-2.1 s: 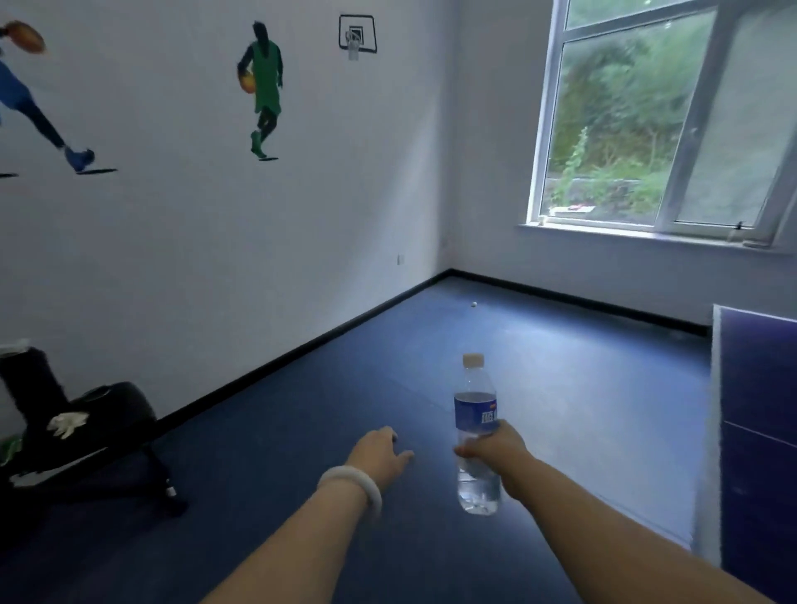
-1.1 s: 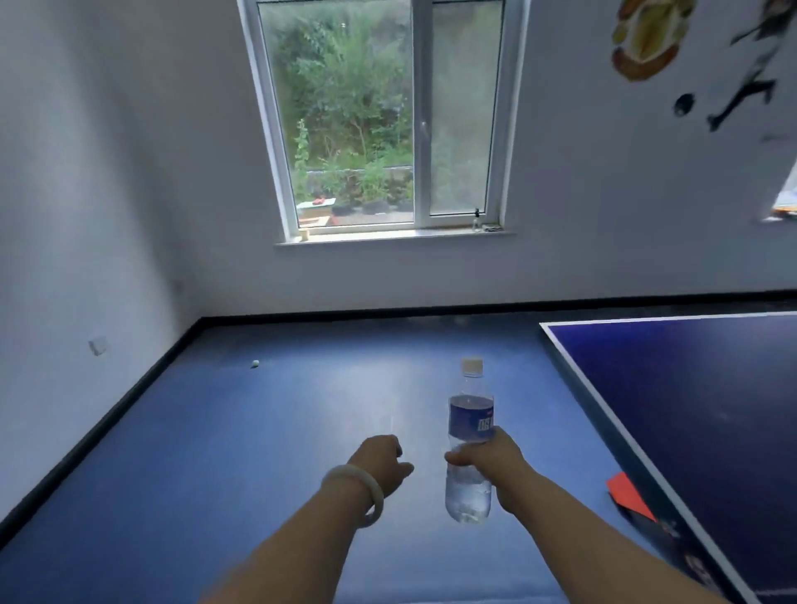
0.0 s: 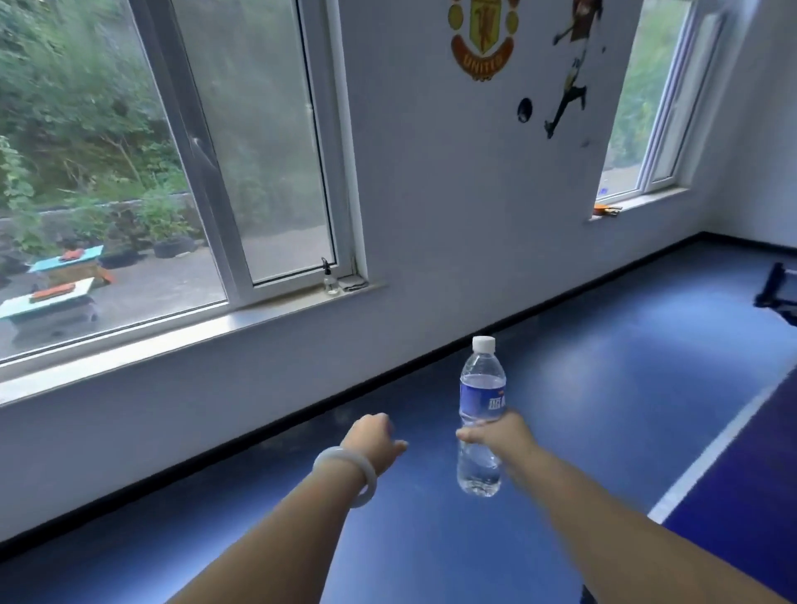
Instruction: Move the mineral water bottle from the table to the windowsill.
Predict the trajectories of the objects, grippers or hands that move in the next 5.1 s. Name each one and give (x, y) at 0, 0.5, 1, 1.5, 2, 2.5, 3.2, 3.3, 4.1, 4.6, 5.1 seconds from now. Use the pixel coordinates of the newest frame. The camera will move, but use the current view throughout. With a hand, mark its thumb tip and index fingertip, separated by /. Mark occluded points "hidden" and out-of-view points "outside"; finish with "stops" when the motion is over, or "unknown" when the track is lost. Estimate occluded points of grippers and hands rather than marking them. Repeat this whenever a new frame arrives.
clear water bottle with blue label: (481, 418) (512, 293) (549, 259) (602, 228) (638, 203) (668, 189) (668, 180) (662, 180) (621, 181) (607, 189) (603, 190)
left hand: (401, 441)/(387, 432) (463, 305)/(454, 300) (511, 262)/(507, 260) (572, 239)/(567, 239) (610, 212)/(605, 213) (641, 196)/(637, 198) (647, 188)/(641, 190) (643, 188)/(637, 190) (612, 185)/(607, 188) (608, 194)/(604, 196) (606, 197)/(599, 200)
right hand: (455, 438)/(471, 421) (495, 307)/(506, 300) (537, 269)/(548, 265) (592, 238)/(600, 236) (628, 211)/(635, 210) (659, 196)/(667, 195) (661, 186)/(665, 185) (656, 186)/(660, 184) (618, 186)/(618, 186) (605, 194)/(603, 193) (603, 196)/(600, 193)

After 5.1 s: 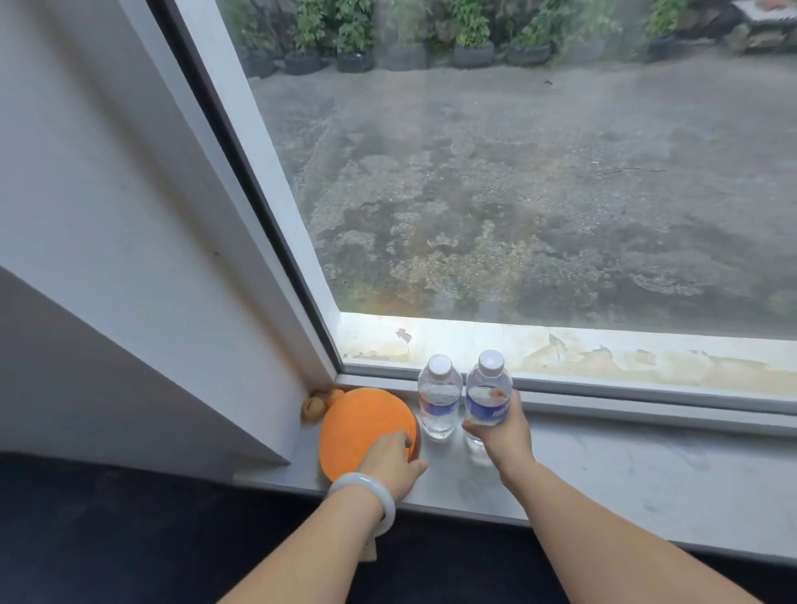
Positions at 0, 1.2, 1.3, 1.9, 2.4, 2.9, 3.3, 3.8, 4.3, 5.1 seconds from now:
left hand: (423, 455)/(409, 437) (421, 467)/(406, 448) (420, 468)/(404, 449) (301, 524)/(294, 497) outside outside outside outside outside outside
right hand: (463, 424)/(487, 393) (467, 441)/(488, 417) (467, 448)/(498, 432) (385, 484)/(407, 492) (78, 560)/(87, 582) outside outside outside outside outside

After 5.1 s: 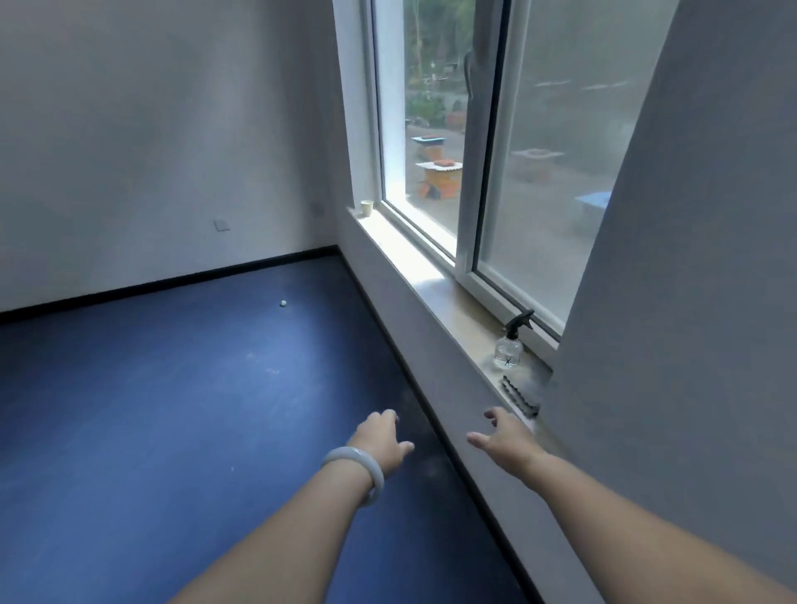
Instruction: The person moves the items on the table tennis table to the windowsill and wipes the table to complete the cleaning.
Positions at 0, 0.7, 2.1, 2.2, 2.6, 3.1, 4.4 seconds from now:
clear spray bottle with black trigger: (511, 344) (511, 344) (504, 348) (500, 348) (470, 345) (419, 351) outside
gray rag: (523, 395) (523, 395) (517, 388) (513, 389) (500, 385) (466, 363) outside
left hand: (410, 441)/(394, 419) (460, 345)/(453, 334) (509, 353)/(510, 348) (504, 353)/(508, 347) (483, 348)/(476, 347) (431, 353)/(427, 350) outside
right hand: (467, 436)/(486, 415) (497, 361)/(512, 362) (511, 388)/(523, 384) (506, 394)/(515, 389) (493, 382)/(505, 382) (459, 364)/(467, 359) outside

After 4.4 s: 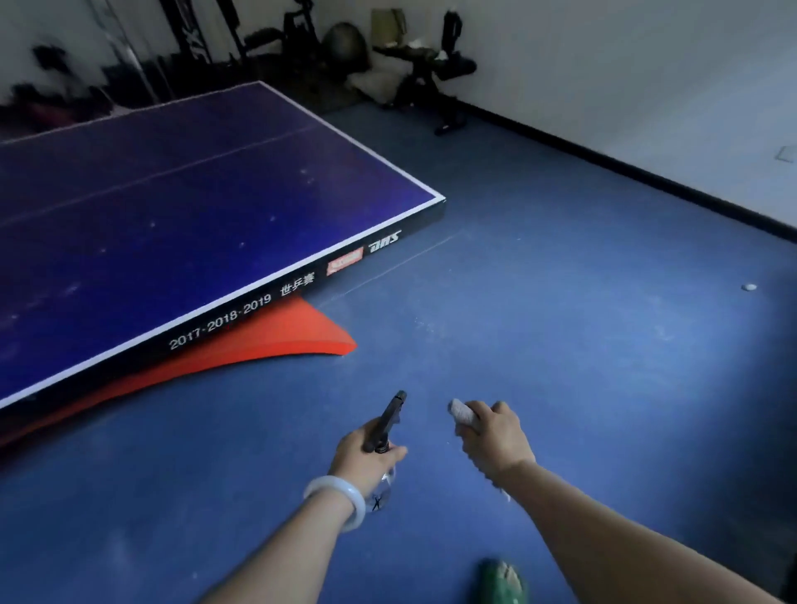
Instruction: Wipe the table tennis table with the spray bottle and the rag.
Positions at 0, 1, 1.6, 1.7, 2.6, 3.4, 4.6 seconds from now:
clear spray bottle with black trigger: (380, 458) outside outside outside outside outside outside
gray rag: (467, 420) (88, 415) outside outside outside outside outside
left hand: (402, 450)/(399, 442) (14, 517)/(4, 488) outside outside outside outside outside
right hand: (462, 422)/(463, 419) (66, 416)/(75, 421) outside outside outside outside outside

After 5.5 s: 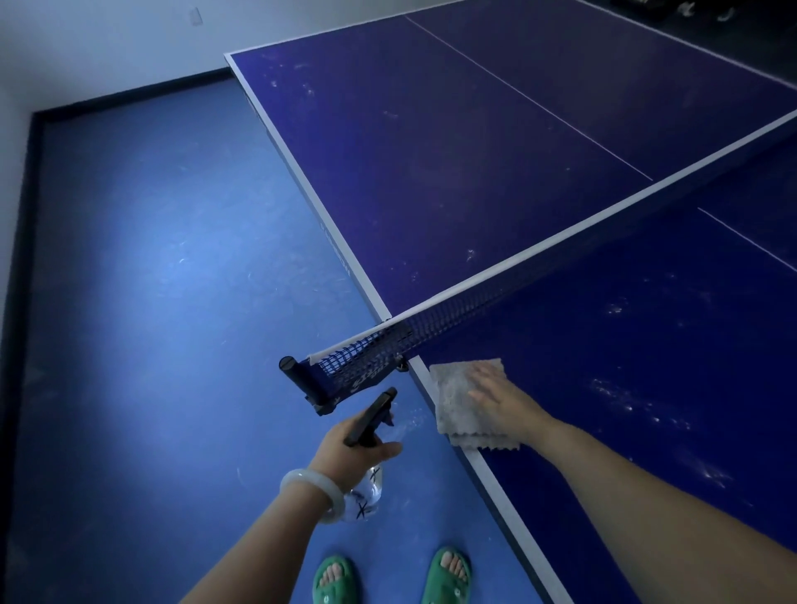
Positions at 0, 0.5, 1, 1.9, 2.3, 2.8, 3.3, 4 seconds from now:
clear spray bottle with black trigger: (367, 458) (372, 459) (389, 436) (381, 440) (371, 445) (369, 446) (444, 354) (460, 341)
gray rag: (472, 403) (478, 391) (474, 364) (491, 349) (520, 344) (539, 354) (533, 423) (531, 426)
left hand: (399, 443)/(396, 409) (401, 446)/(394, 432) (417, 424)/(410, 403) (410, 430)/(405, 409) (400, 436)/(395, 416) (402, 438)/(395, 423) (475, 354)/(465, 337) (484, 362)/(470, 334)
right hand: (469, 391)/(466, 370) (456, 403)/(453, 365) (451, 373)/(458, 340) (463, 348)/(483, 323) (491, 336)/(512, 315) (509, 343)/(530, 323) (506, 419)/(512, 404) (503, 429)/(514, 398)

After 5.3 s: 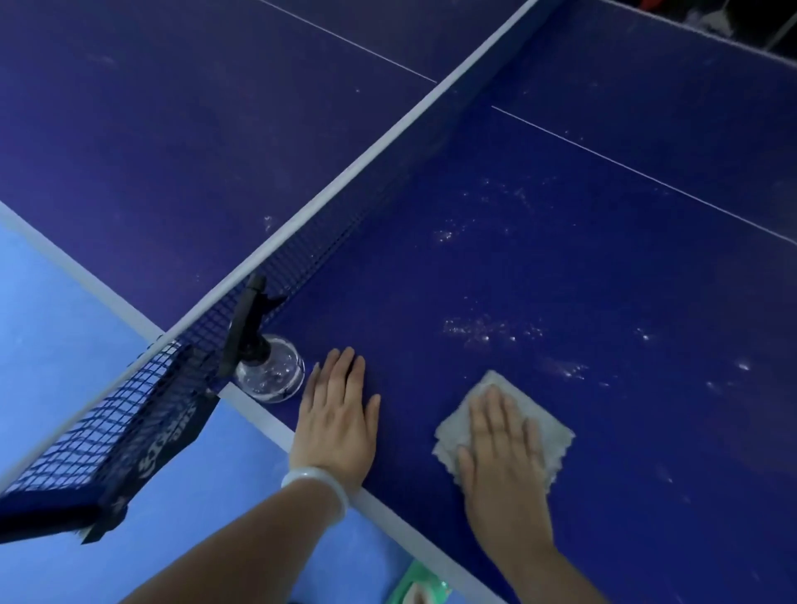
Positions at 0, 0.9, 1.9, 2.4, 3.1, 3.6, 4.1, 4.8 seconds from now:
gray rag: (503, 432) (579, 333) (539, 303) (469, 241) (500, 217) (471, 178) (472, 218) (540, 224)
left hand: (370, 392)/(354, 364) (371, 393)/(351, 366) (417, 273)/(383, 247) (419, 267)/(383, 246) (415, 280)/(381, 266) (418, 278)/(384, 263) (417, 280)/(384, 265) (461, 209)/(432, 186)
right hand: (468, 446)/(482, 403) (550, 321)/(577, 304) (512, 303)/(526, 278) (451, 251)/(447, 223) (474, 217)/(486, 197) (447, 173)/(456, 158) (452, 221)/(455, 197) (518, 223)/(529, 206)

